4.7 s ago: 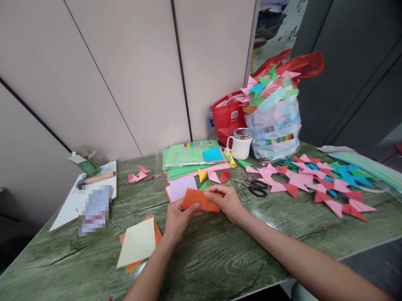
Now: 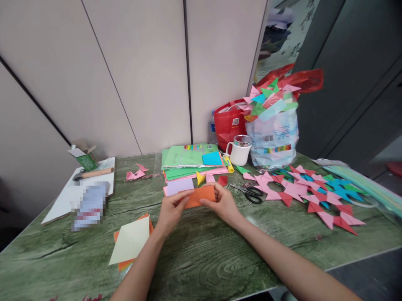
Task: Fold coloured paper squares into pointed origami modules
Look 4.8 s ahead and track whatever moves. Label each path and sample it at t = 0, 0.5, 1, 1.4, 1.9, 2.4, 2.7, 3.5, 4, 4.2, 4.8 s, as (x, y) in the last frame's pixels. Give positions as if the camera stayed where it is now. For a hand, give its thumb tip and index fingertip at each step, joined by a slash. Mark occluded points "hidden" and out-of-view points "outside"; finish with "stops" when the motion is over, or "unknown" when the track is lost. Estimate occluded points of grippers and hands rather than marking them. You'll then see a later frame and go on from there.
orange paper square: (200, 196) (202, 196) (195, 194) (193, 193) (192, 193) (192, 194) (192, 190) (194, 196) (198, 190) (202, 184) (196, 186)
left hand: (190, 198)/(195, 192) (193, 200)/(196, 192) (192, 200)/(190, 188) (191, 199)/(188, 187) (193, 201)/(189, 187) (191, 201)/(187, 185) (185, 193)/(169, 173) (184, 192)/(178, 179) (188, 198)/(192, 181) (190, 201)/(198, 187) (194, 206)/(202, 201)
right hand: (200, 202)/(205, 189) (200, 206)/(204, 187) (202, 201)/(204, 186) (205, 196)/(202, 183) (203, 197)/(205, 177) (203, 197)/(204, 180) (205, 194)/(205, 178) (204, 194)/(197, 200) (202, 200)/(196, 193) (204, 198)/(199, 189) (203, 198)/(198, 189)

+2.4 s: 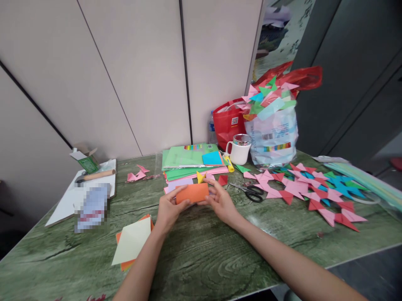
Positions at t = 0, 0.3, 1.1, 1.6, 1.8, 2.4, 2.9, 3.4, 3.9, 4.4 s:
orange paper square: (192, 194) (192, 190) (194, 196) (198, 190) (202, 184) (196, 186) stops
left hand: (192, 201)/(187, 185) (185, 193)/(169, 174) (184, 192)/(178, 179) (188, 198)/(192, 181) (191, 201)/(198, 187) (195, 205)/(203, 201) (195, 202)/(194, 197) (194, 198)/(185, 181) (194, 199)/(191, 191) (195, 199)/(193, 192)
right hand: (203, 197)/(204, 180) (205, 194)/(205, 178) (205, 194)/(197, 200) (202, 200)/(197, 192) (204, 198)/(199, 189) (204, 198)/(198, 189) (199, 206)/(197, 193) (200, 203)/(205, 194) (200, 204)/(203, 195) (199, 204)/(196, 203)

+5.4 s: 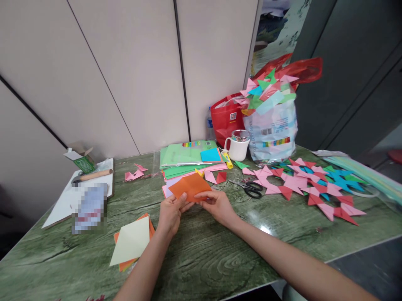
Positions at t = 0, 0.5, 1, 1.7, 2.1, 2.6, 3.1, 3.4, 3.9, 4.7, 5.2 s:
orange paper square: (191, 188) (196, 192) (201, 187) (193, 183) (197, 182) (196, 181) (196, 181) (196, 181) (192, 182) (194, 190) (193, 188)
left hand: (189, 195)/(188, 190) (191, 196)/(191, 191) (192, 195)/(178, 176) (190, 196)/(190, 186) (197, 201)/(195, 187) (197, 199)/(194, 187) (198, 200)/(194, 186) (198, 201)/(194, 186) (195, 200)/(191, 186) (185, 194)/(182, 182) (186, 193)/(184, 180)
right hand: (199, 202)/(194, 198) (201, 199)/(198, 195) (202, 193)/(200, 189) (197, 199)/(198, 199) (199, 195)/(204, 194) (198, 197)/(200, 194) (199, 198)/(199, 193) (198, 198)/(199, 194) (201, 193)/(201, 188) (206, 195)/(199, 192) (199, 198)/(196, 191)

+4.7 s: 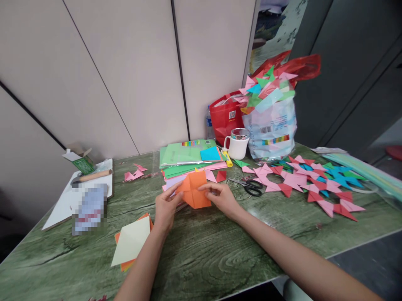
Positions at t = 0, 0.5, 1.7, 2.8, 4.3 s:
left hand: (186, 193)/(182, 182) (186, 192)/(183, 180) (196, 200)/(191, 182) (196, 199)/(191, 183) (191, 197)/(188, 184)
right hand: (206, 193)/(199, 191) (199, 197)/(196, 190) (198, 197)/(204, 191) (199, 196)/(199, 193) (204, 191)/(200, 184)

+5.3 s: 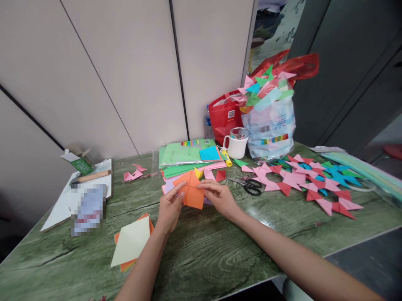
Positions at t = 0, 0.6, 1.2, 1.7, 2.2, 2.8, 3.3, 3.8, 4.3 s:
left hand: (187, 193)/(186, 182) (190, 197)/(190, 184) (192, 202)/(190, 184) (196, 203)/(194, 186) (199, 202)/(194, 186) (194, 198)/(194, 186) (199, 203)/(197, 190) (199, 202)/(196, 190) (196, 200)/(194, 188)
right hand: (204, 191)/(196, 188) (200, 202)/(198, 195) (199, 216)/(197, 208) (198, 196)/(203, 198) (198, 198)/(201, 197) (199, 196)/(199, 194) (200, 195)/(199, 194) (202, 196)/(199, 193) (205, 193)/(197, 190)

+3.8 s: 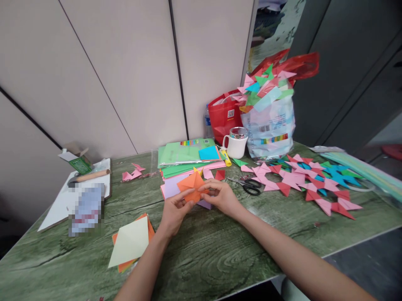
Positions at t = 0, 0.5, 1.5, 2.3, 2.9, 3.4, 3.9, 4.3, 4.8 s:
orange paper square: (192, 186) (190, 186) (190, 187) (190, 187) (190, 187) (196, 195) (193, 196) (195, 193) (197, 193)
left hand: (197, 202)/(195, 190) (194, 201)/(192, 188) (194, 200)/(188, 179) (191, 198)/(186, 180) (187, 194)/(185, 180) (194, 203)/(196, 189) (189, 195)/(178, 177) (187, 193)/(183, 183) (189, 194)/(193, 190)
right hand: (200, 196)/(198, 193) (204, 193)/(196, 190) (201, 191)/(196, 184) (204, 194)/(196, 186) (205, 194)/(196, 186) (205, 187)/(202, 186) (202, 195)/(199, 185) (203, 193)/(198, 188) (205, 188)/(203, 184)

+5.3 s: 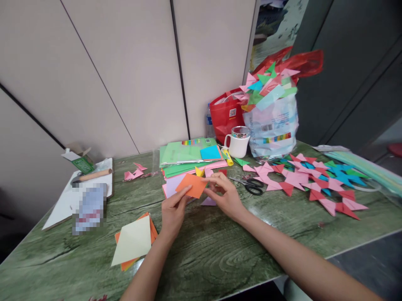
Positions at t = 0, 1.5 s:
right hand: (205, 190)/(201, 181) (201, 195)/(211, 188)

